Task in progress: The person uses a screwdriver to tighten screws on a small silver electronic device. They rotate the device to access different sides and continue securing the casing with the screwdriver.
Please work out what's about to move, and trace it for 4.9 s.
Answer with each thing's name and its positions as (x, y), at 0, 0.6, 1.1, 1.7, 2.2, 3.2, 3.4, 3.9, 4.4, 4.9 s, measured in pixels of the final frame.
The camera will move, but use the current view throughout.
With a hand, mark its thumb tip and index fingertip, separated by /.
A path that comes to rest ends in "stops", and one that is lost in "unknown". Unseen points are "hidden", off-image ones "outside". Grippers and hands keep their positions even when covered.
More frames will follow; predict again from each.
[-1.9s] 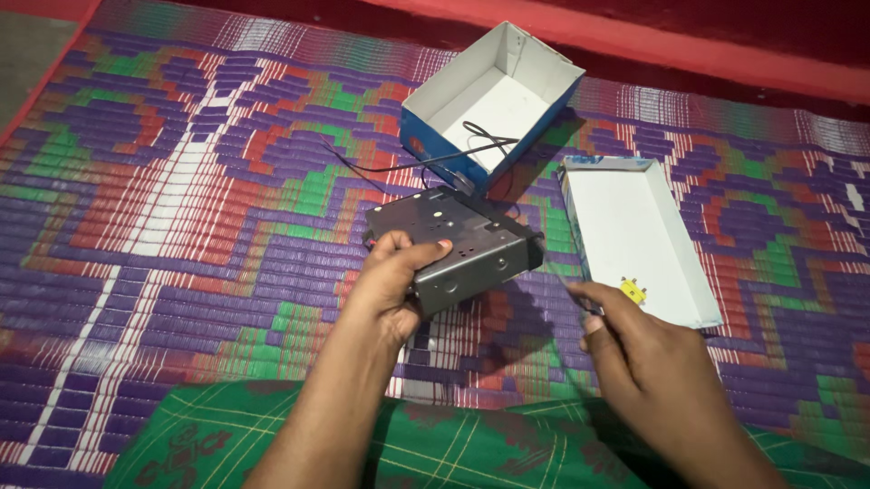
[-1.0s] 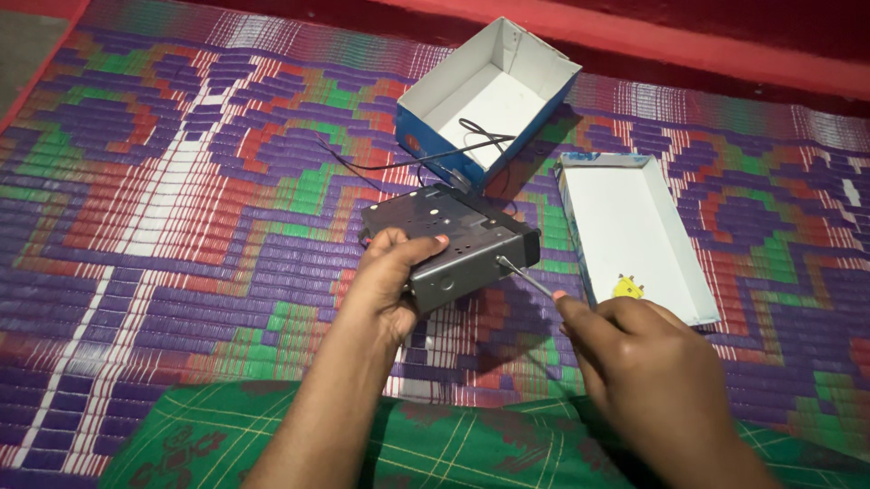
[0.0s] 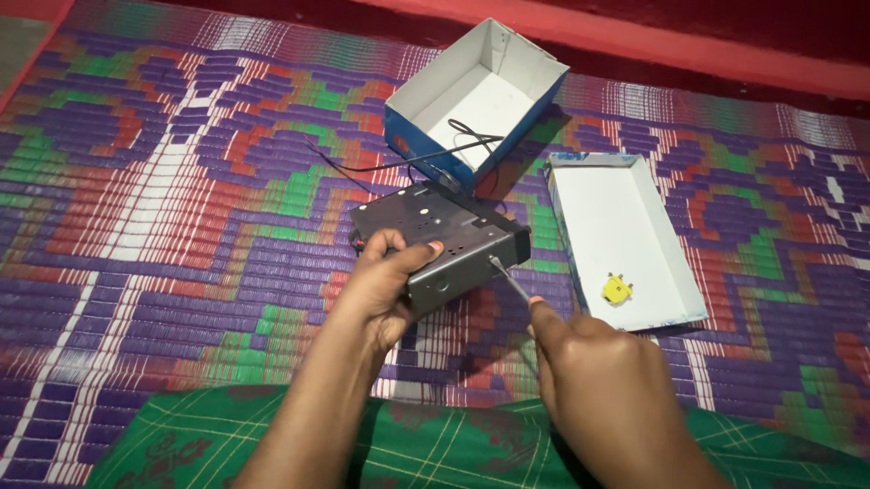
small silver electronic device with black cord: (443, 244) (458, 251) (475, 245) (462, 243) (464, 224) (481, 242) (483, 242) (486, 243) (488, 248) (482, 243)
screwdriver with dark handle: (541, 310) (583, 287) (563, 254) (570, 244) (587, 237) (661, 227) (650, 234) (637, 240) (628, 240) (604, 258)
left hand: (435, 245)/(403, 241) (439, 242)/(417, 238) (427, 213)/(426, 213) (454, 280)/(428, 213) (456, 261)/(391, 180) (485, 289)/(437, 228) (486, 289)/(439, 230) (488, 292)/(443, 230) (488, 292)/(442, 237) (480, 286)/(435, 233)
right hand: (539, 341)/(535, 303) (576, 297)/(570, 280) (566, 279)/(559, 239) (567, 261)/(572, 227) (592, 265)/(592, 238) (686, 215)/(760, 176) (666, 231)/(741, 187) (641, 237)/(717, 198) (701, 236)/(711, 183) (676, 294)/(647, 231)

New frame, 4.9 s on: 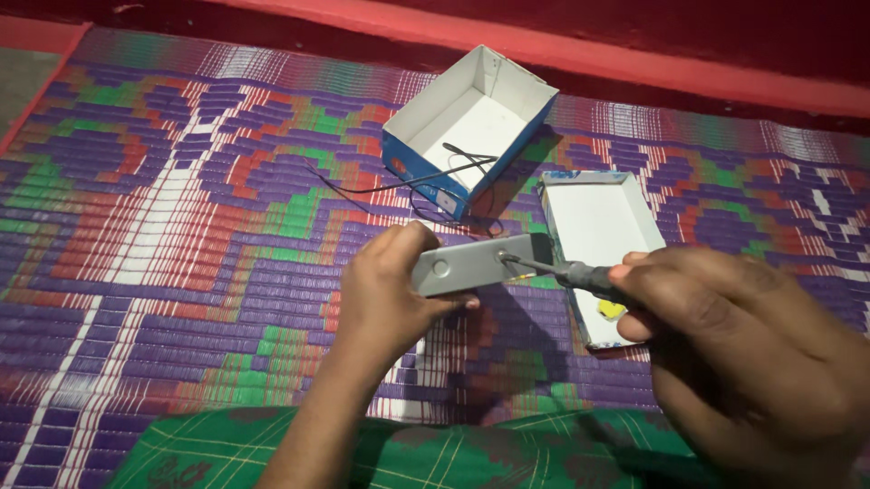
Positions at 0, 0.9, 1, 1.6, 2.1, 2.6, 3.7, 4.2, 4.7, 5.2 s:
small silver electronic device with black cord: (477, 262) (488, 277) (484, 270) (481, 255) (482, 257) (482, 261) (487, 267) (492, 268) stops
screwdriver with dark handle: (593, 278) (605, 279) (603, 275) (612, 256) (616, 252) (614, 266) (623, 271) stops
left hand: (476, 304)/(431, 253) (484, 313)/(442, 266) (480, 306)/(436, 259) (482, 295)/(432, 248) (480, 294)/(431, 250) (478, 298)/(436, 250) (477, 301)/(438, 257) (483, 303)/(441, 257) (484, 302)/(442, 257) (484, 307)/(457, 255)
right hand: (663, 312)/(633, 253) (633, 262)/(645, 259) (627, 265)/(647, 272) (643, 273)/(689, 230) (627, 263)/(691, 213) (581, 272)/(679, 238) (596, 277)/(688, 258) (591, 282)/(683, 268) (592, 281)/(692, 269) (590, 282)/(679, 262)

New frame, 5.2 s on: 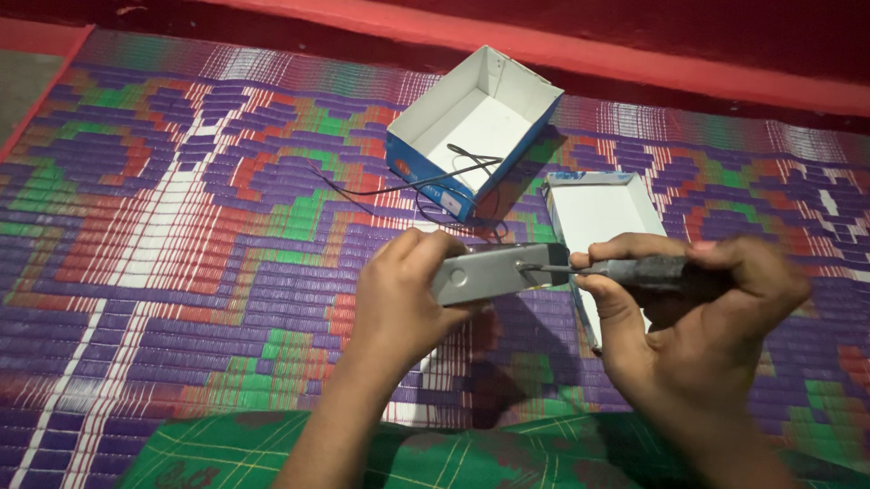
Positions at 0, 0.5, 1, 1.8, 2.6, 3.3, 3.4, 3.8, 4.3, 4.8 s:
small silver electronic device with black cord: (496, 270) (491, 272) (494, 278) (494, 271) (488, 270) (490, 268) (488, 265) (485, 252) (484, 261) (471, 257)
screwdriver with dark handle: (625, 270) (615, 268) (612, 260) (619, 269) (599, 280) (610, 279) (610, 276) (636, 243) (626, 240) (611, 268)
left hand: (487, 306)/(460, 254) (482, 307)/(462, 252) (475, 304)/(462, 256) (484, 304)/(461, 253) (485, 304)/(455, 254) (486, 301)/(455, 255) (486, 299)/(453, 252) (482, 287)/(450, 234) (483, 298)/(451, 243) (473, 294)/(442, 238)
right hand: (594, 281)/(685, 260) (572, 276)/(669, 253) (594, 263)/(684, 231) (608, 261)/(690, 256) (580, 261)/(654, 272) (584, 254)/(668, 265) (587, 255)/(675, 263) (646, 223)/(711, 236) (666, 214)/(706, 194) (602, 231)/(611, 209)

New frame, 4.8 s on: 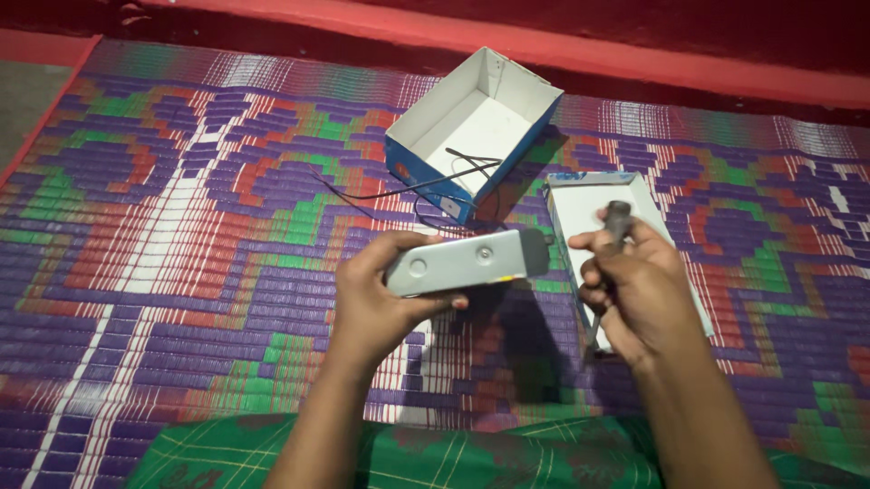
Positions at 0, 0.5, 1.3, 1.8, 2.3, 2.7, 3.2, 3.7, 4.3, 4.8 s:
small silver electronic device with black cord: (465, 262) (447, 252) (465, 270) (473, 274) (481, 270) (487, 265) (491, 258) (495, 255) (494, 255) (473, 273)
screwdriver with dark handle: (608, 272) (602, 273) (571, 289) (563, 291) (565, 291) (562, 292) (556, 288) (554, 286) (552, 282) (547, 288)
left hand: (467, 299)/(437, 243) (354, 236)/(356, 226) (370, 248)/(386, 251) (412, 270)/(381, 263) (415, 267)/(417, 255) (420, 243)/(416, 276) (480, 310)/(448, 265) (485, 302)/(446, 287) (468, 277)/(455, 282) (351, 224)/(372, 238)
right hand: (598, 234)/(607, 212) (568, 262)/(571, 249) (532, 259)/(526, 256) (537, 259)/(534, 262) (539, 270)/(552, 267) (536, 265)/(546, 266) (537, 250)/(533, 260) (514, 264)/(540, 235) (508, 279)/(550, 216) (500, 282)/(530, 219)

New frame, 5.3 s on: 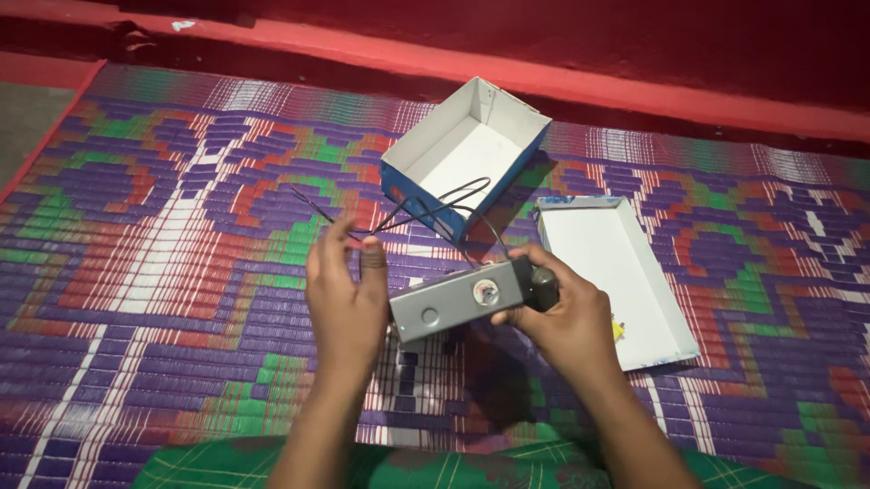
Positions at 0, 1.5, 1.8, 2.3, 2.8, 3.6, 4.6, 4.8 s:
small silver electronic device with black cord: (459, 299) (472, 314) (473, 311) (468, 307) (475, 320) (466, 293) (477, 298) (482, 300)
screwdriver with dark handle: (542, 295) (577, 305) (577, 303) (571, 308) (580, 325) (573, 313) (585, 312) (589, 314)
left hand: (377, 235)/(351, 219) (493, 364)/(471, 287) (500, 359)/(473, 282) (495, 356)/(467, 280) (493, 375)/(475, 293) (534, 371)/(421, 223) (535, 361)/(426, 230) (530, 375)/(435, 234)
right hand: (489, 313)/(513, 255) (542, 318)/(525, 293) (542, 313)/(521, 288) (542, 303)/(505, 289) (558, 330)/(509, 298) (542, 323)/(517, 298) (549, 340)/(534, 309) (554, 349)/(533, 314)

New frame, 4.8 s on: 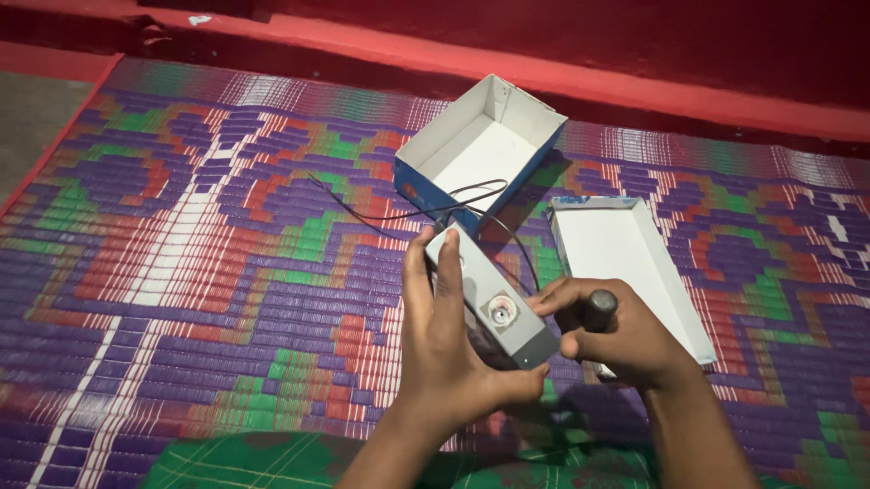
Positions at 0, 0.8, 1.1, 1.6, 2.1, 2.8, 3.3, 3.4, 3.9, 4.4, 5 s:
small silver electronic device with black cord: (489, 297) (505, 315) (511, 322) (518, 327) (521, 321) (514, 314) stops
screwdriver with dark handle: (597, 314) (562, 333) (559, 343) (557, 336) (568, 331) (563, 324) (570, 322) (580, 320) (663, 281) (622, 308) (611, 275)
left hand: (536, 374)/(443, 229) (526, 416)/(495, 235) (517, 432)/(510, 239) (510, 436)/(526, 237) (522, 423)/(521, 230) (515, 412)/(520, 238) (521, 415)/(527, 236) (521, 414)/(523, 236) (521, 407)/(514, 232) (527, 409)/(513, 223) (526, 403)/(505, 228)
right hand: (561, 349)/(540, 313) (560, 415)/(526, 244) (551, 443)/(546, 232) (545, 440)/(550, 226) (545, 425)/(557, 227) (542, 420)/(549, 224) (545, 409)/(544, 228) (550, 392)/(549, 231) (632, 281)/(633, 280) (617, 314)/(619, 312) (589, 281)/(590, 277)

